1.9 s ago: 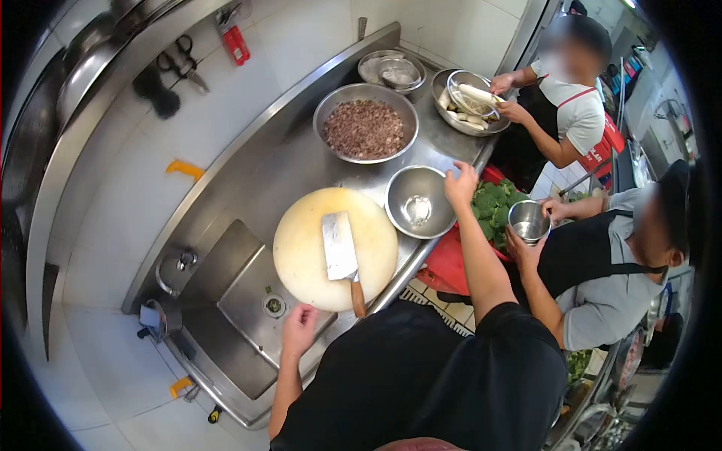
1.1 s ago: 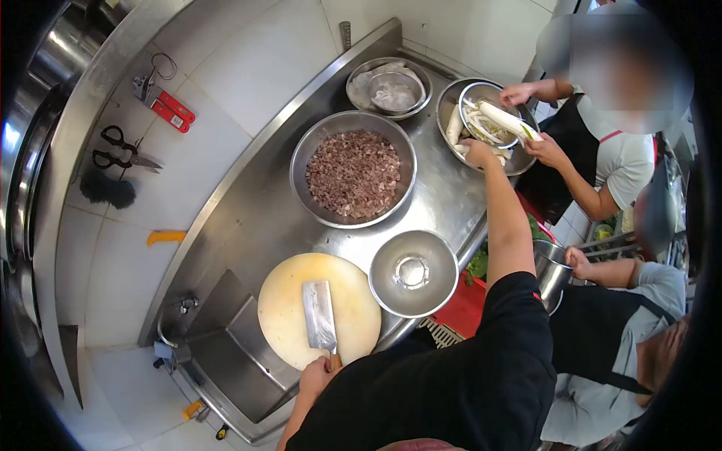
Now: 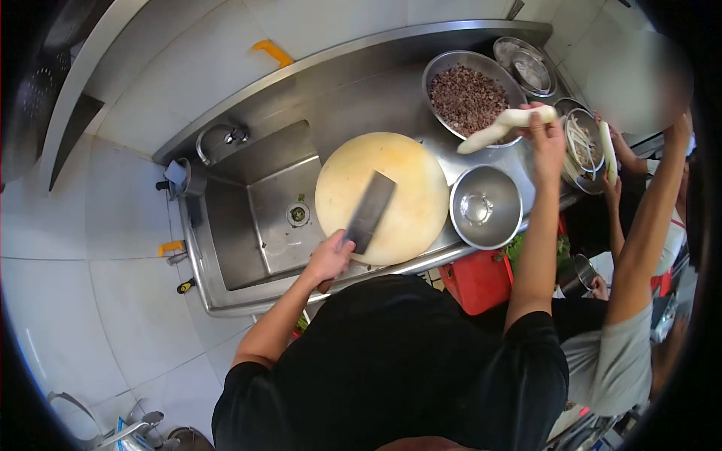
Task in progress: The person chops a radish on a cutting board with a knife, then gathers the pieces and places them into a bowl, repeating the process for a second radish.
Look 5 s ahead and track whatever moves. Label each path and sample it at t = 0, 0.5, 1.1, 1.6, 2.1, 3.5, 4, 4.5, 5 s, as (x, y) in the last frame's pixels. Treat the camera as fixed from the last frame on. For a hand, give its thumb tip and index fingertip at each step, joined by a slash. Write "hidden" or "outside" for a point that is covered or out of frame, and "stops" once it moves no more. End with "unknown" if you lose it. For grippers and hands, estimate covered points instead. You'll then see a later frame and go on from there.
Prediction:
cleaver with wooden handle: (368, 215) (266, 201) (342, 211) (340, 219) (331, 230) (308, 211) (342, 241) (349, 232) (352, 229)
peeled white radish: (505, 123) (426, 201) (400, 216) (392, 233) (386, 222) (397, 197) (364, 244) (357, 240) (356, 240)
left hand: (352, 243)/(350, 245) (260, 232)/(257, 229) (322, 243)/(329, 227) (328, 252)/(318, 240) (315, 254)/(311, 247) (299, 234)/(295, 230) (325, 267)/(319, 262) (328, 258)/(322, 254) (332, 256)/(328, 250)
right hand: (535, 112)/(530, 103) (466, 179)/(468, 170) (423, 199)/(444, 198) (398, 234)/(394, 220) (406, 235)/(409, 217) (376, 199)/(378, 181) (372, 244)/(366, 235) (367, 239)/(365, 233) (364, 237)/(364, 231)

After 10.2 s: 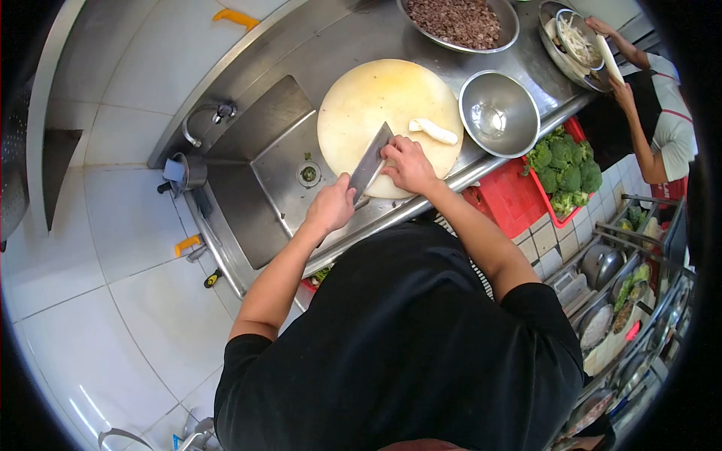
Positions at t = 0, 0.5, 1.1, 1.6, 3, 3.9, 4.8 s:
cleaver with wooden handle: (370, 162) (363, 154) (381, 169) (373, 173) (387, 166) (325, 165) (375, 177)
peeled white radish: (385, 165) (399, 173) (393, 168) (385, 172) (398, 171) (374, 178) (388, 180)
left hand: (352, 191)/(346, 185) (347, 184)/(340, 179) (365, 199)/(358, 194) (357, 209)/(349, 204) (362, 206)/(363, 188) (315, 194)/(310, 187) (358, 213)/(352, 205)
right hand: (386, 169)/(385, 155) (400, 178)/(399, 170) (398, 169)/(391, 165) (393, 172)/(388, 169) (430, 169)/(427, 165) (388, 173)/(386, 169) (396, 181)/(395, 178)

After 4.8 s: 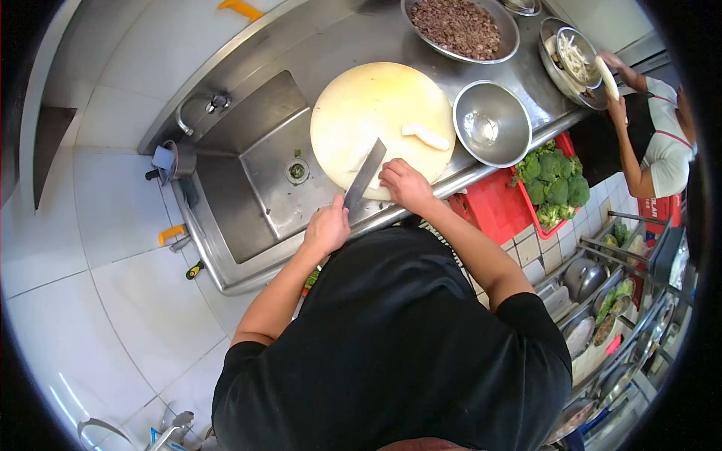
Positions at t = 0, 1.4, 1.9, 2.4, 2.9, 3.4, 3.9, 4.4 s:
cleaver with wooden handle: (364, 177) (366, 158) (359, 161) (356, 177) (373, 187) (378, 176) (345, 152) (349, 181)
peeled white radish: (378, 180) (379, 174) (379, 174) (379, 174) (389, 180) (392, 180) (361, 189) (359, 185)
left hand: (345, 211)/(340, 203) (347, 192)/(339, 188) (337, 200)/(332, 188) (337, 214)/(332, 210) (353, 217)/(346, 214) (359, 209)/(350, 206) (328, 181)/(323, 179) (332, 216)/(326, 211)
right hand: (385, 182)/(385, 179) (391, 178)/(391, 175) (399, 161)/(399, 156) (409, 172)/(408, 166) (399, 183)/(397, 181) (400, 182)/(398, 179) (363, 188)/(364, 179) (365, 187)/(365, 178)

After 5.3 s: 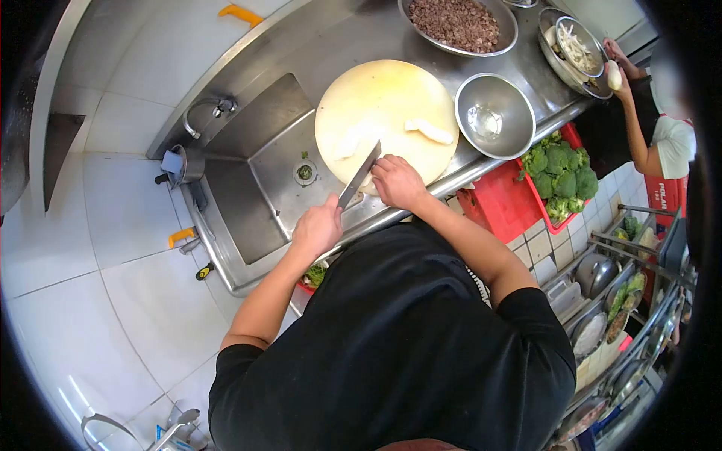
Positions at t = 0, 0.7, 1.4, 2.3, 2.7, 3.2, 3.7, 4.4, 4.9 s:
cleaver with wooden handle: (359, 177) (359, 155) (345, 171) (342, 172) (340, 170) (368, 182) (366, 195) (297, 164) (306, 150)
peeled white radish: (369, 180) (369, 178) (392, 171) stops
empty steel bowl: (494, 116) (494, 116) (495, 116) (496, 117) (505, 114) (495, 99) stops
left hand: (340, 210)/(332, 207) (342, 186)/(334, 184) (331, 204)/(327, 193) (329, 206)/(324, 196) (329, 206)/(324, 192) (351, 216)/(355, 193) (327, 223)/(333, 204) (287, 206)/(282, 196) (302, 183)/(302, 183)
right hand: (377, 181)/(377, 176) (373, 183)/(373, 172) (472, 109)/(493, 108) (461, 113)/(479, 105) (443, 111)/(452, 101) (376, 162)/(367, 149) (382, 124)/(376, 121) (519, 41)/(522, 37) (363, 139)/(350, 134)

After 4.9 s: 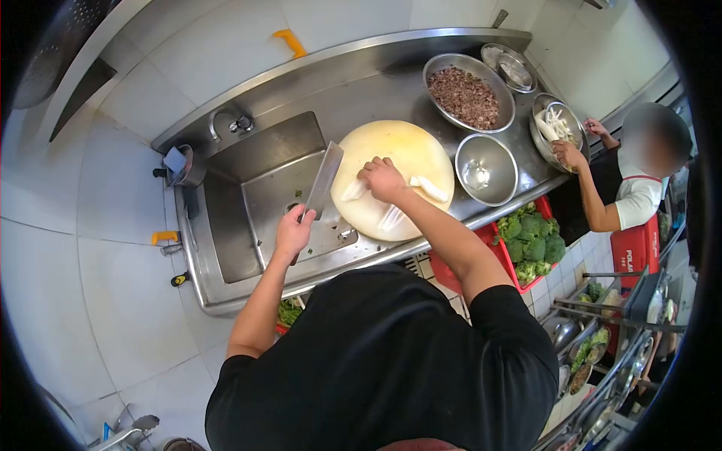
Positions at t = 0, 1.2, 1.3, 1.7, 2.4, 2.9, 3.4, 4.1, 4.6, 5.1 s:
cleaver with wooden handle: (323, 183) (357, 198) (348, 190) (326, 197) (343, 205) (376, 212) (369, 218) (379, 215) (384, 212) (385, 215)
left hand: (313, 212)/(310, 212) (336, 220)/(336, 216) (330, 215)/(329, 212) (310, 223)/(311, 225) (324, 233)/(320, 223) (354, 234)/(350, 227) (347, 244)/(344, 235) (357, 243)/(352, 237) (361, 240)/(356, 233) (363, 241)/(357, 234)
right hand: (372, 186)/(362, 179) (414, 224)/(407, 213) (407, 204)/(401, 189) (400, 184)/(399, 184) (405, 201)/(394, 190) (408, 221)/(401, 208) (396, 219)/(391, 208) (387, 222)/(389, 216) (392, 221)/(392, 218) (396, 222)/(394, 217)

